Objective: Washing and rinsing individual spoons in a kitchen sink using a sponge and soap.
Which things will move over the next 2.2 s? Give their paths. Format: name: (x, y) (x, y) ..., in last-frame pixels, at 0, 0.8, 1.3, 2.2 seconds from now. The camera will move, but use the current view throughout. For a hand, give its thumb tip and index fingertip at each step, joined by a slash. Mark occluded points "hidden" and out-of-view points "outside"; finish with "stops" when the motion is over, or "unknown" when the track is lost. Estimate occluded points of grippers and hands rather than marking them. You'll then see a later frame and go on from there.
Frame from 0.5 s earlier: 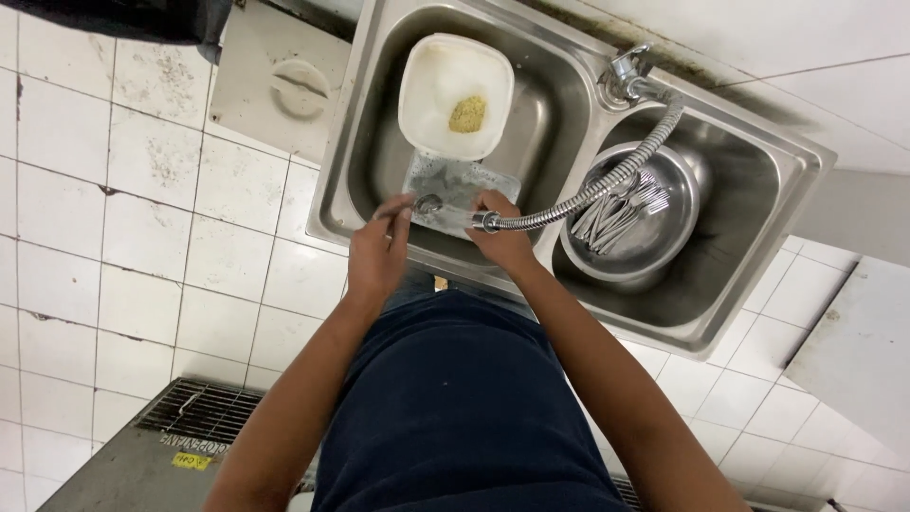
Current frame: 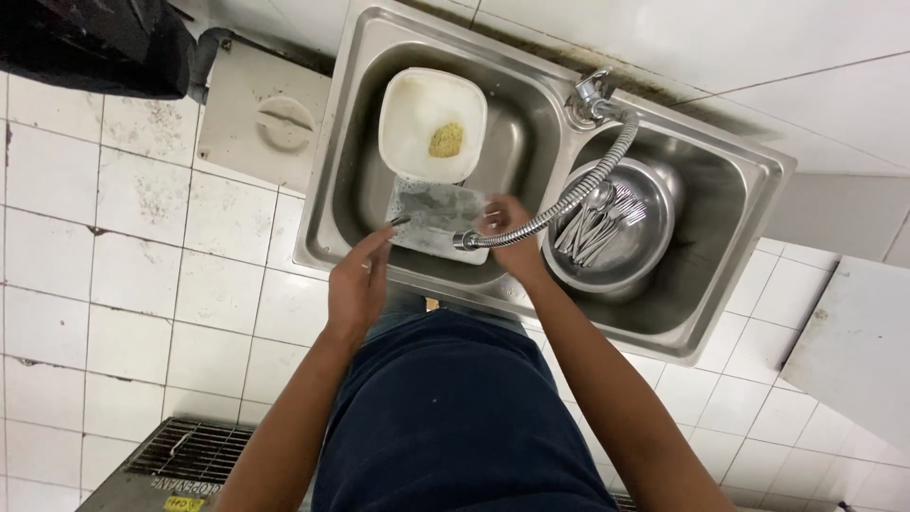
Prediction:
metal spoon: (392, 225) (372, 239) (366, 237) (446, 263)
left hand: (389, 250)/(394, 230) (368, 251)/(374, 235) (360, 241)/(367, 230) (429, 264)/(423, 257)
right hand: (480, 223)/(483, 198) (591, 102)/(603, 70) (634, 87)/(640, 100) (488, 249)/(485, 252)

